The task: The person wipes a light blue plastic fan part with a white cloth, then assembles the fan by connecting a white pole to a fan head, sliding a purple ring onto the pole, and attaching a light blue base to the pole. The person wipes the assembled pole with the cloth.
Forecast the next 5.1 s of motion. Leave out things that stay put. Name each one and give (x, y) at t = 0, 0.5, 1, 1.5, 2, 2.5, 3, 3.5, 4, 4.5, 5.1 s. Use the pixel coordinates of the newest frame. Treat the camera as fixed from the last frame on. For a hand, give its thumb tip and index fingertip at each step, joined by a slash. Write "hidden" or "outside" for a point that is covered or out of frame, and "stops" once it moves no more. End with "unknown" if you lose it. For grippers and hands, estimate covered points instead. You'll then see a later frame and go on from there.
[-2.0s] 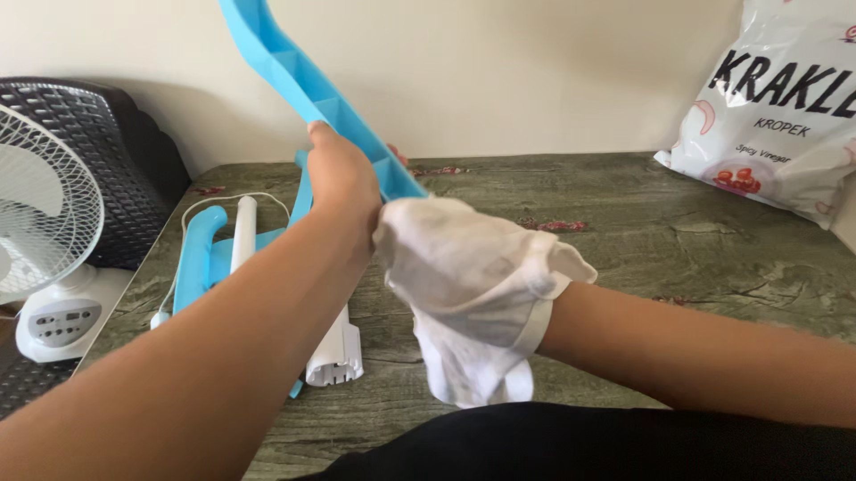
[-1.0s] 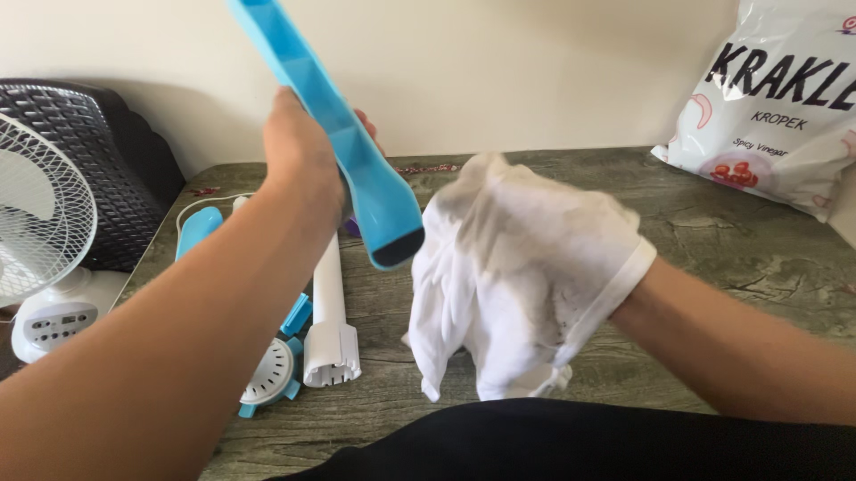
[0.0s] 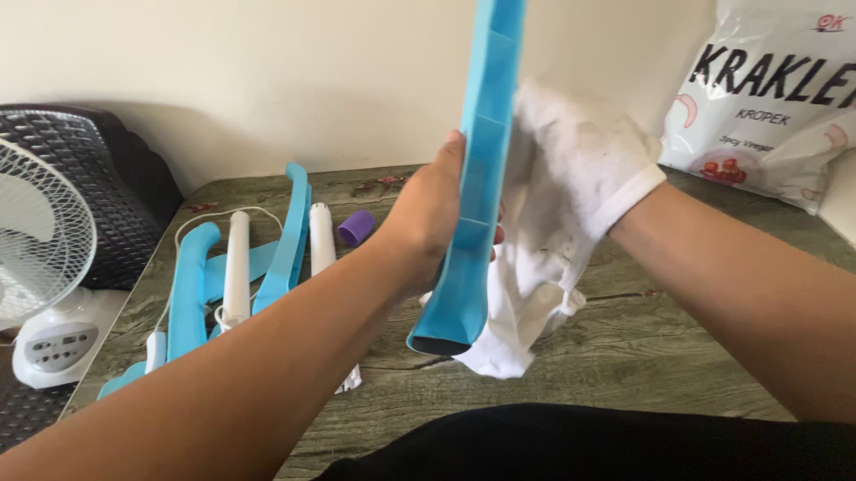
light blue plastic fan leg: (484, 167) (517, 141) (526, 173) (498, 192) (498, 195) (536, 158) (520, 157) (444, 155) (388, 154) (386, 179) (389, 225)
white cloth: (555, 220) (537, 248) (547, 227) (585, 232) (575, 220) (570, 231) (522, 245) (485, 268) (494, 297) (508, 315) (565, 294)
left hand: (451, 132)/(494, 187) (507, 169)/(480, 210) (496, 245)/(494, 193) (435, 263)/(463, 197) (472, 248)/(482, 191) (508, 216)/(468, 189) (478, 147)/(471, 215) (451, 129)/(449, 169) (400, 120)/(403, 166) (353, 127)/(387, 156) (366, 170)/(397, 186)
right hand: (514, 106)/(504, 130) (542, 109)/(535, 129) (535, 111)/(545, 111) (599, 68)/(602, 81) (610, 64)/(604, 85) (626, 38)/(605, 67) (546, 112)/(521, 142) (477, 160)/(454, 195) (452, 197)/(441, 245) (462, 218)/(460, 262) (552, 285)/(553, 280)

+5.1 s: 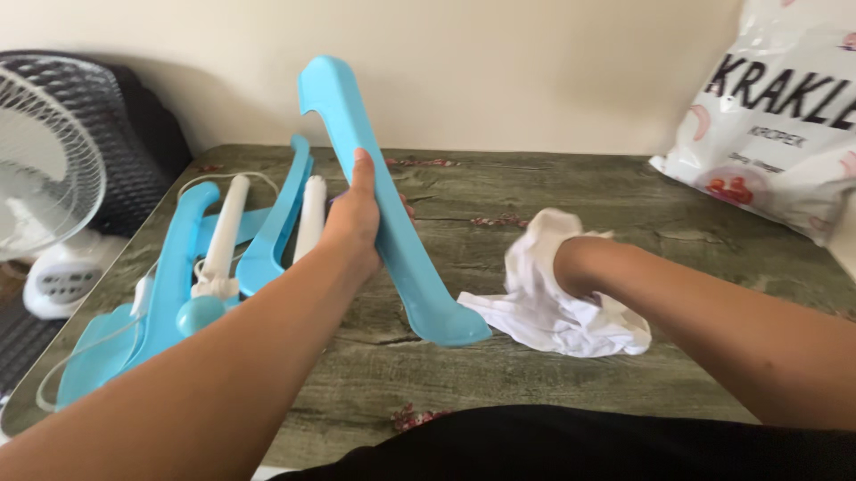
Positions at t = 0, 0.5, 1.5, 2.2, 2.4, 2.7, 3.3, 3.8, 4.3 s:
light blue plastic fan leg: (383, 207) (359, 206) (408, 239) (424, 252) (421, 259) (447, 278) stops
white cloth: (555, 297) (491, 261) stops
blue and white fan head with tube: (218, 261) (218, 261) (111, 230) (42, 219) (16, 224) outside outside (20, 143) (132, 206)
left hand: (360, 150)/(392, 169) (328, 167)/(355, 187) (280, 296)/(261, 257) (244, 296)/(235, 253) (217, 290)/(219, 252) (152, 256)/(159, 226) (193, 154)/(197, 166) (172, 114)/(204, 137) (212, 175)/(243, 193)
right hand: (544, 286)/(547, 282) (362, 195)/(350, 234) (393, 243)/(411, 244) (407, 267)/(431, 252) (399, 263)/(422, 232) (311, 245)/(307, 206) (257, 293)/(231, 167) (299, 260)/(284, 156) (369, 247)/(364, 214)

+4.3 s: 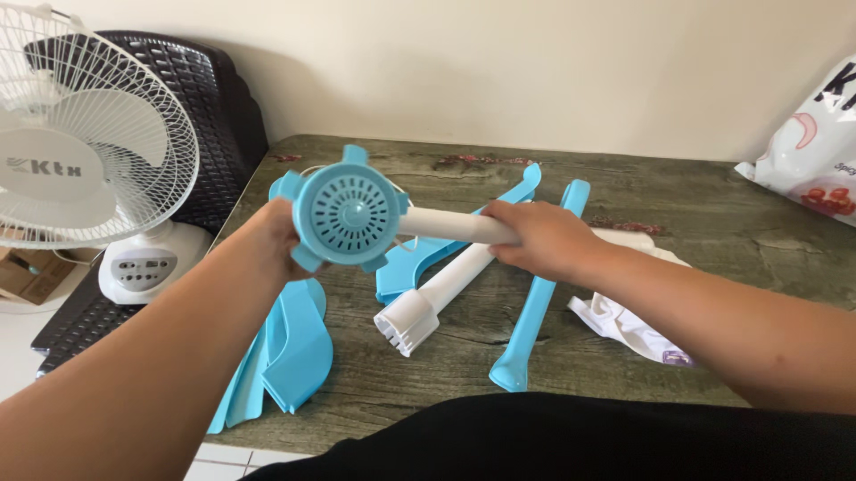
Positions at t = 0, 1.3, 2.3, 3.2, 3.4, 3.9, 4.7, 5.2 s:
blue and white fan head with tube: (408, 220) (620, 188) (626, 201) (678, 202) (688, 210) (733, 211) (743, 217) (738, 211)
white pole with wide socket: (448, 283) (424, 279) (442, 298) (418, 285) (412, 288) (405, 285) (405, 289) (411, 315)
left hand: (335, 174)/(363, 193) (356, 289)/(379, 315) (424, 336)/(423, 287) (371, 322)/(403, 268) (361, 321)/(397, 272) (361, 316)/(398, 271) (369, 320)/(404, 272) (377, 339)/(412, 303)
right hand: (495, 252)/(484, 217) (592, 197)/(612, 208) (589, 218)/(606, 229) (648, 193)/(659, 202) (656, 196)/(666, 206) (671, 204)/(675, 210) (675, 214)/(679, 220) (674, 207)/(677, 217)

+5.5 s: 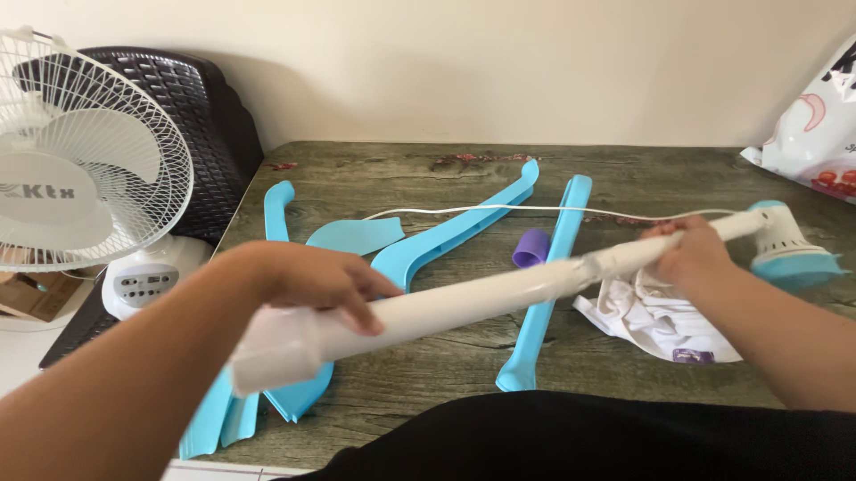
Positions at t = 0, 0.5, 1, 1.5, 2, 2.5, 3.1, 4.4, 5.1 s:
blue and white fan head with tube: (725, 230) (694, 233) (690, 239) stops
white pole with wide socket: (415, 317) (410, 280) (398, 288) (401, 286) (456, 274) (462, 269) (481, 185) (433, 173) (416, 190)
purple ring: (531, 249) (531, 249) (531, 249) (534, 220) (636, 195) (662, 259) (657, 266) (607, 268) (614, 255)
left hand: (374, 335)/(401, 307) (385, 309)/(402, 275) (373, 322)/(389, 286) (371, 324)/(388, 281) (426, 307)/(445, 265) (417, 297)/(445, 252) (459, 197)/(424, 190) (430, 157)/(432, 160) (426, 178)/(428, 181)
right hand: (674, 219)/(676, 227) (636, 252)/(637, 264) (543, 232)/(545, 219) (528, 236)/(535, 210) (622, 203)/(617, 174) (630, 248)/(617, 220) (627, 248)/(638, 238) (578, 306)/(583, 277) (603, 253)/(590, 253)

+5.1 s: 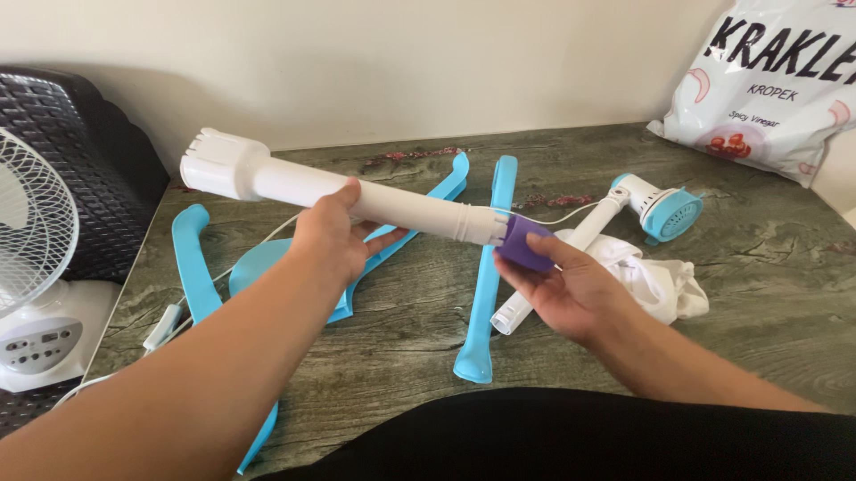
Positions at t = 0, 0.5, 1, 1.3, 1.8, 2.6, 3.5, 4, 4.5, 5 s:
blue and white fan head with tube: (602, 216) (602, 216) (602, 216) (602, 216) (600, 207) (642, 210) (640, 202) (620, 172) (609, 97) (502, 56)
white pole with wide socket: (345, 196) (344, 210) (337, 230) (323, 215) (314, 240) (268, 240) (327, 272) (341, 274) (435, 364) (455, 315)
purple ring: (527, 244) (505, 245) (494, 247) (489, 238) (460, 224) (456, 216) (500, 227) (501, 200) (525, 209) (486, 175)
left hand: (353, 183)/(357, 186) (384, 196)/(377, 206) (430, 221)/(440, 233) (425, 212)/(433, 218) (395, 211)/(409, 222) (395, 204)/(380, 215) (444, 224)/(431, 237) (462, 208)/(463, 211) (513, 262)/(522, 276) (414, 172)/(425, 189)
right hand: (532, 238)/(522, 239) (495, 273)/(504, 226) (477, 272)/(486, 235) (565, 234)/(564, 251) (542, 227)/(531, 236) (533, 197)/(517, 205) (517, 198)/(505, 204) (516, 171)/(499, 198) (533, 181)/(543, 186) (480, 141)/(488, 136)

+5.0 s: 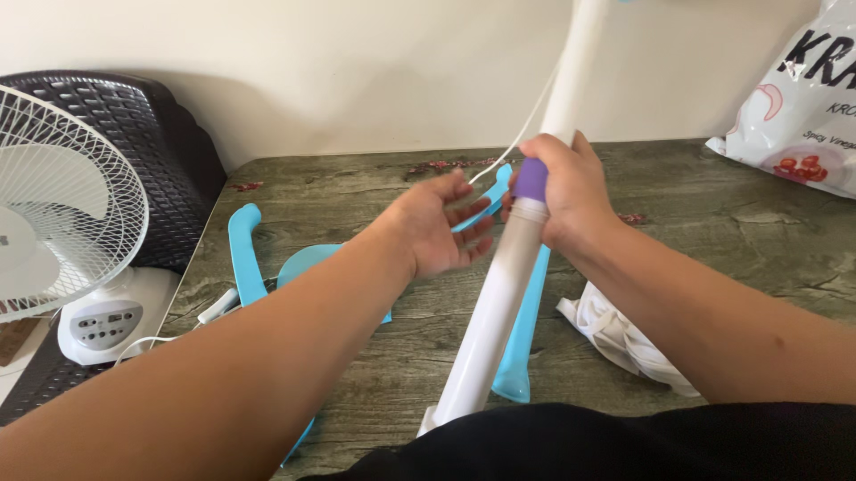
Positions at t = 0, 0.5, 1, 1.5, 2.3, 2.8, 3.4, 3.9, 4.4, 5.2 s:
blue and white fan head with tube: (578, 60) (500, 51) (301, 204) (284, 217) (284, 221) (264, 215) (263, 212) (255, 206) (240, 183) (267, 165)
white pole with wide socket: (492, 321) (573, 316) (571, 258) (563, 287) (651, 304) (657, 284) (688, 271) (675, 284) (656, 293) (630, 350)
purple ring: (532, 180) (527, 180) (518, 250) (511, 267) (432, 243) (415, 222) (417, 234) (414, 225) (420, 230) (437, 246)
left hand: (458, 174)/(469, 192) (426, 38)/(446, 74) (421, 207)/(427, 208) (423, 231)/(393, 225) (406, 222)/(395, 222) (384, 201)/(396, 209) (390, 205)/(401, 211) (384, 200)/(396, 205) (390, 199)/(395, 201) (414, 211)/(389, 200)
right hand: (529, 146)/(536, 141) (498, 149)/(506, 127) (514, 278)/(505, 246) (512, 297)/(497, 249) (576, 340)/(552, 300) (561, 282)/(550, 241) (561, 281)/(551, 233) (552, 280)/(542, 241) (539, 296)/(534, 267) (510, 305)/(508, 319)

